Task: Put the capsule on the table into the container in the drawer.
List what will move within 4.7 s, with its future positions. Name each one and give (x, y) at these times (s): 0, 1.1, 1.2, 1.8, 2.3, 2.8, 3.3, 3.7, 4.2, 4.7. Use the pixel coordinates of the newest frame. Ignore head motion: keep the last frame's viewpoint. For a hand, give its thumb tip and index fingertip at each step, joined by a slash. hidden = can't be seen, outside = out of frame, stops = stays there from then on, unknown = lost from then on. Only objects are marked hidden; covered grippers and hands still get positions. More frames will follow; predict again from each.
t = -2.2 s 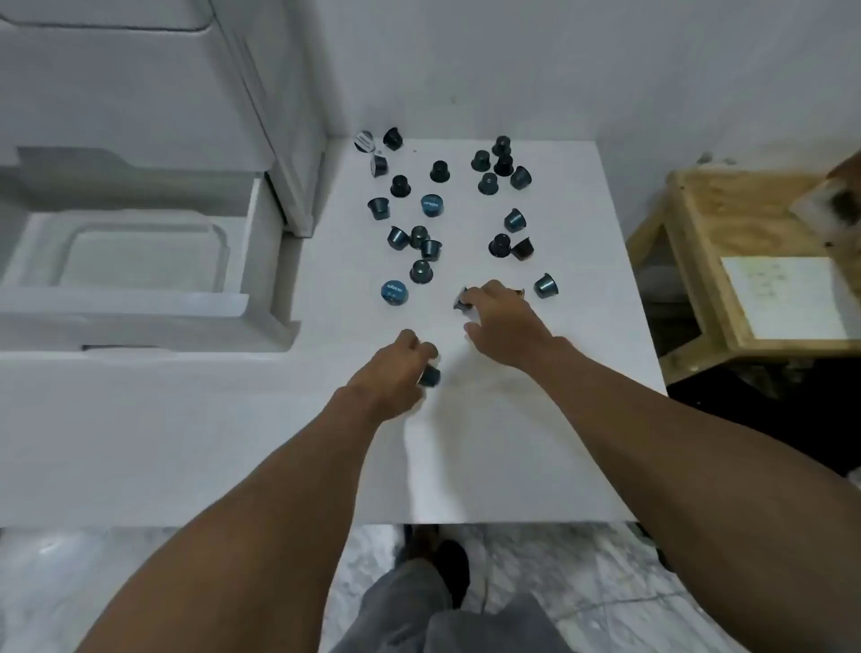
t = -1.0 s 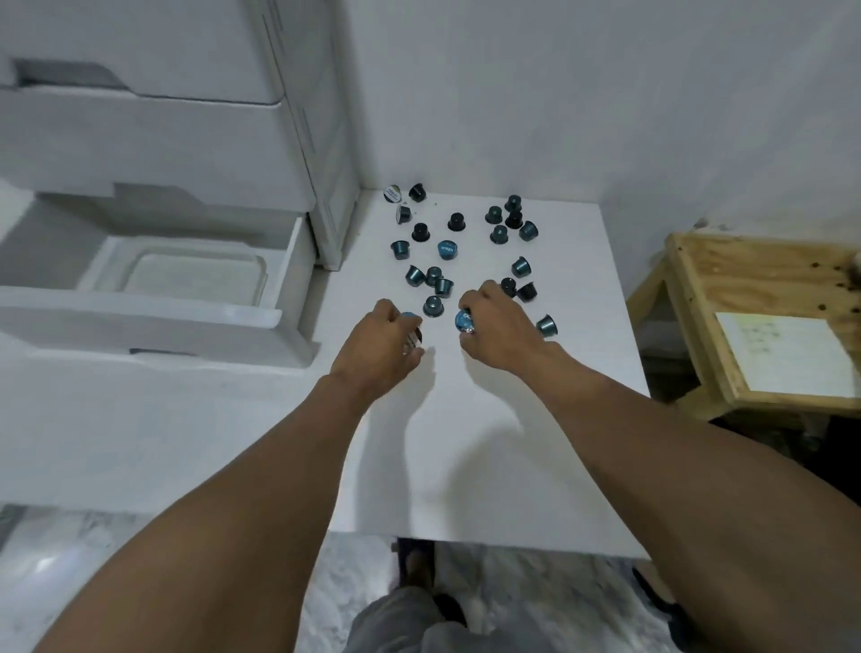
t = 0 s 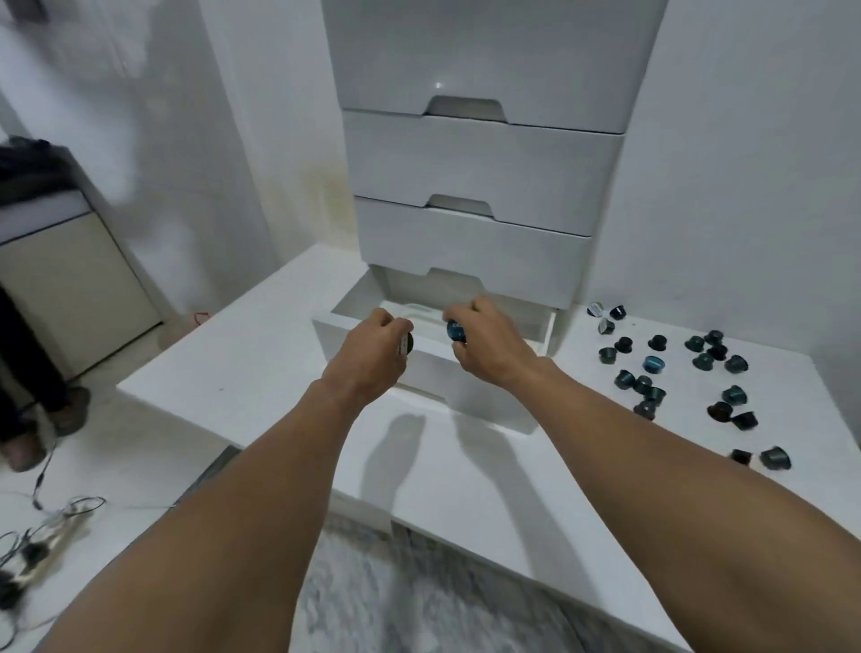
white-lidded coffee capsule: (406, 343) (400, 310) (400, 317) (404, 344) (397, 349) (389, 352) stops
blue-lidded teal coffee capsule: (456, 331) (440, 322) (434, 330) (426, 352) (419, 359) (404, 358) stops
left hand: (400, 350)/(409, 326) (397, 313)/(404, 306) (397, 321)/(404, 314) (398, 347)/(411, 338) (396, 345)/(407, 342) (386, 352)/(393, 345) (386, 350)/(393, 344) (399, 326)/(402, 318) (416, 269)/(416, 256) (456, 324)/(456, 307)
right hand: (464, 339)/(449, 321) (439, 323)/(439, 315) (432, 331)/(433, 321) (422, 350)/(423, 344) (421, 353)/(418, 353) (406, 353)/(406, 354) (399, 351)/(401, 354) (420, 332)/(427, 330) (467, 285)/(486, 268) (529, 355)/(556, 337)

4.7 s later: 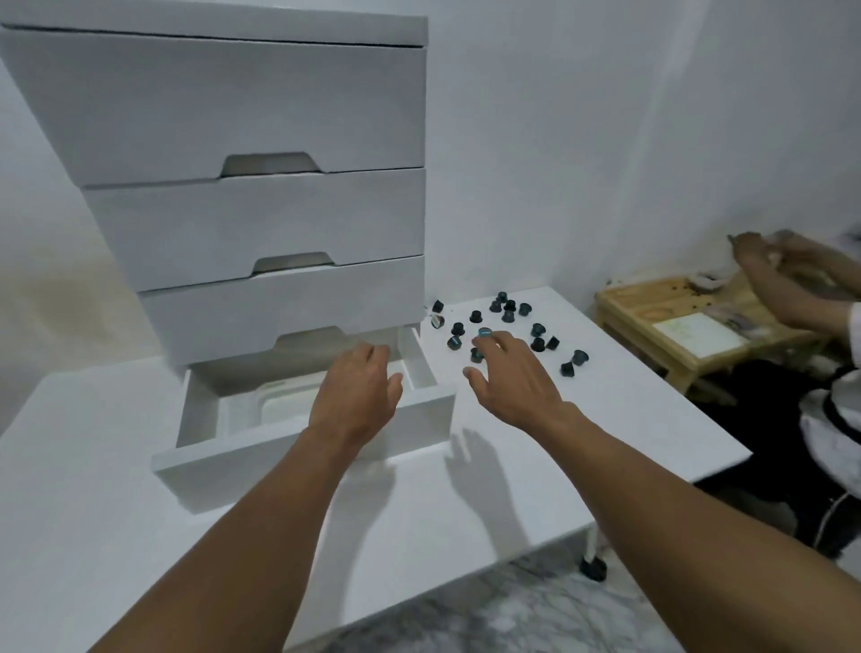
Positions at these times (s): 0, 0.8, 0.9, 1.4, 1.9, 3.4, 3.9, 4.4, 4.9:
blue-lidded teal coffee capsule: (497, 384) (497, 384) (497, 384) (497, 384) (490, 377) (431, 349) (314, 379) (308, 365) (307, 387)
blue-lidded teal coffee capsule: (502, 369) (502, 369) (502, 369) (502, 369) (500, 371) (471, 333) (369, 363) (356, 350) (350, 378)
left hand: (394, 375)/(381, 360) (542, 365)/(529, 357) (536, 368)/(523, 360) (508, 372)/(497, 366) (494, 373)/(486, 368) (435, 355)/(418, 336) (315, 385)/(308, 369) (307, 373)/(303, 355) (309, 393)/(308, 380)
right hand: (471, 369)/(476, 344) (588, 361)/(578, 345) (579, 363)/(567, 348) (518, 361)/(509, 351) (504, 367)/(495, 364) (470, 343)/(472, 330) (370, 374)/(370, 360) (362, 364)/(354, 353) (358, 387)/(345, 378)

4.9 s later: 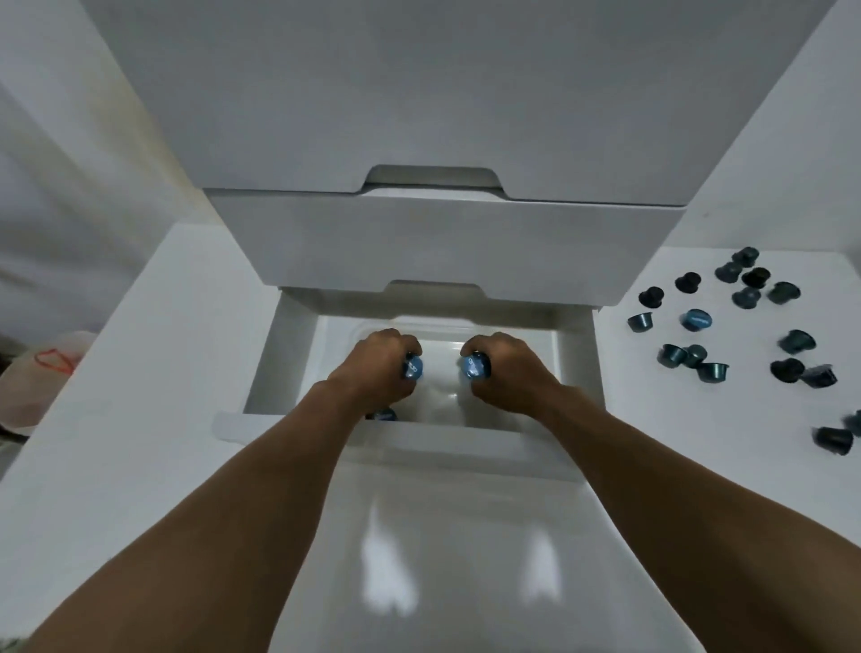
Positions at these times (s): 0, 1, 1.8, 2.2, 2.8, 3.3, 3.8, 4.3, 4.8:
blue-lidded teal coffee capsule: (412, 366) (414, 402) (403, 415) stops
blue-lidded teal coffee capsule: (474, 366) (447, 398) (427, 415) stops
left hand: (413, 375)/(416, 349) (417, 409)/(424, 392) (407, 420)/(413, 404) (404, 379)/(398, 362) (486, 379)/(472, 335) (737, 608)/(715, 538) outside outside outside/(852, 421)
right hand: (481, 383)/(467, 359) (454, 399)/(449, 389) (434, 421)/(430, 410) (451, 383)/(456, 371) (580, 392)/(588, 347) outside outside outside outside

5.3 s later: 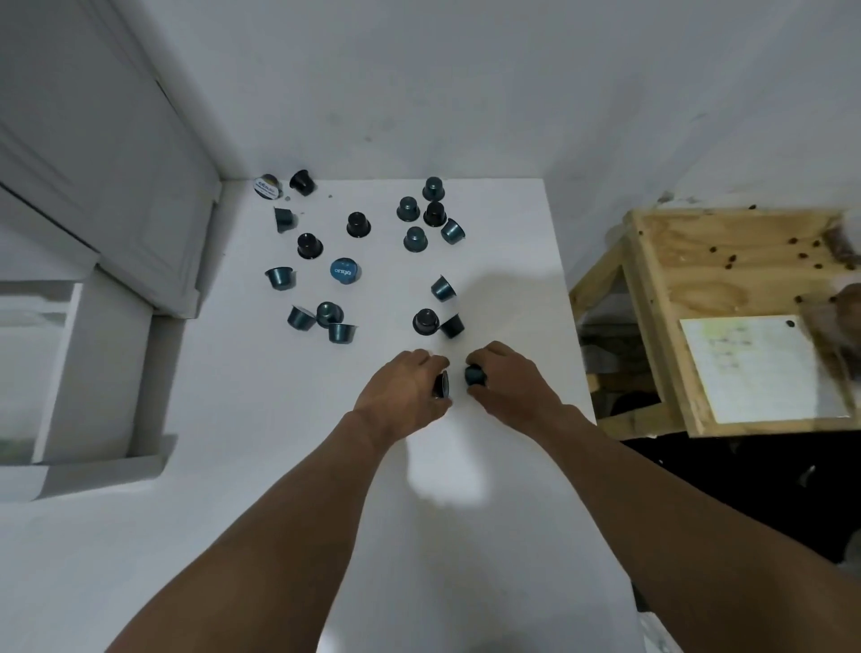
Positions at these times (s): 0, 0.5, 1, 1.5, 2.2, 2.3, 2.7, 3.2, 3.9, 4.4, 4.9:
blue-lidded black coffee capsule: (441, 384) (387, 424) outside outside outside outside outside outside outside outside outside
blue-lidded teal coffee capsule: (475, 376) (454, 400) (136, 545) outside outside outside outside (8, 397) (11, 416) (6, 434) (8, 430)
left hand: (449, 399)/(445, 364) (402, 453)/(383, 409) outside outside outside outside outside outside outside outside outside
right hand: (474, 382)/(472, 371) (447, 424)/(445, 385) (104, 614)/(77, 552) outside outside outside outside outside/(10, 392) outside/(15, 392) (1, 431)/(9, 417) outside

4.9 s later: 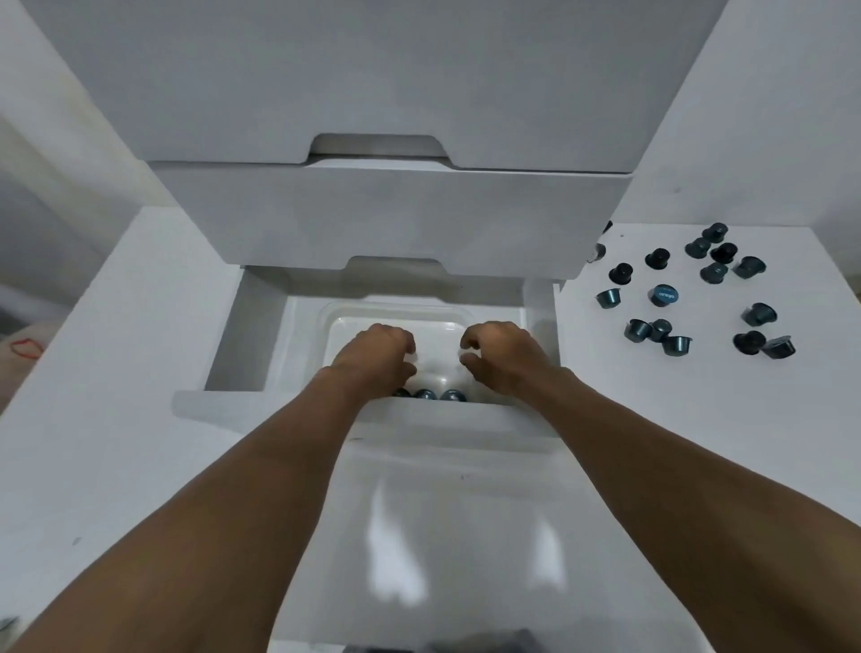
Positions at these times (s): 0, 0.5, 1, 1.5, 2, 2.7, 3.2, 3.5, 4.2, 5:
white-lidded teal coffee capsule: (636, 330) (636, 330) (636, 330) (636, 330) (636, 330) (645, 331) (669, 322) (723, 312) (549, 367) (293, 353)
blue-lidded teal coffee capsule: (675, 345) (675, 345) (675, 345) (675, 345) (675, 345) (680, 344) (715, 329) (779, 310) (636, 357) (390, 339)
left hand: (410, 365)/(410, 345) (484, 356)/(472, 315) (655, 487)/(641, 422) (782, 407)/(760, 360) (734, 331)/(710, 307) (655, 330)/(645, 321) (670, 323)/(670, 314) (748, 322)/(733, 306) (573, 385)/(541, 337) (292, 373)/(294, 340)
right hand: (468, 354)/(464, 343) (569, 358)/(577, 320) (790, 511)/(799, 466) outside (780, 350)/(773, 324) (677, 345)/(677, 339) (718, 336)/(716, 331) (786, 326)/(779, 307) (632, 374)/(624, 328) (390, 351)/(386, 311)

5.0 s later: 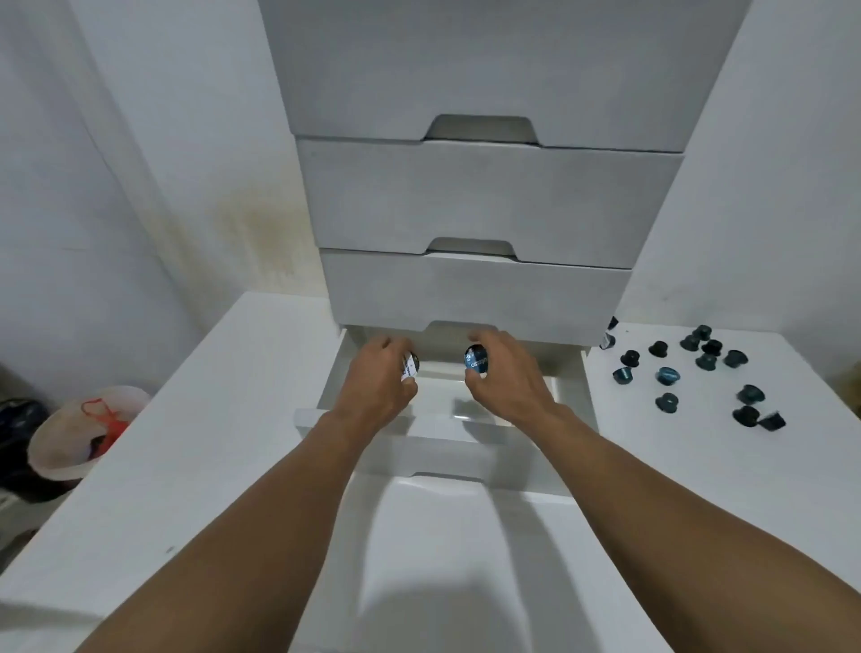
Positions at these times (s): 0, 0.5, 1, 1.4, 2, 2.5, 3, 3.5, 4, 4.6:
white-lidded teal coffee capsule: (409, 365) (409, 377) (405, 397) (403, 403) (400, 410) (400, 412) (401, 413) (397, 410) hidden hidden
blue-lidded teal coffee capsule: (476, 358) (454, 382) (431, 403) (425, 406) (420, 411) stops
left hand: (407, 378)/(410, 357) (405, 387)/(411, 366) (405, 400)/(412, 386) (402, 403)/(410, 391) (399, 422)/(401, 403) (403, 418)/(402, 405) (399, 414)/(402, 410) (398, 393)/(399, 377) (422, 352)/(415, 335) (553, 437)/(536, 421)
right hand: (474, 368)/(471, 343) (457, 391)/(452, 376) (431, 407)/(429, 392) (427, 404)/(425, 392) (422, 410)/(420, 403) (420, 411)/(418, 402) (417, 413)/(417, 404) (432, 385)/(436, 374) (491, 354)/(497, 329) (677, 458)/(686, 430)

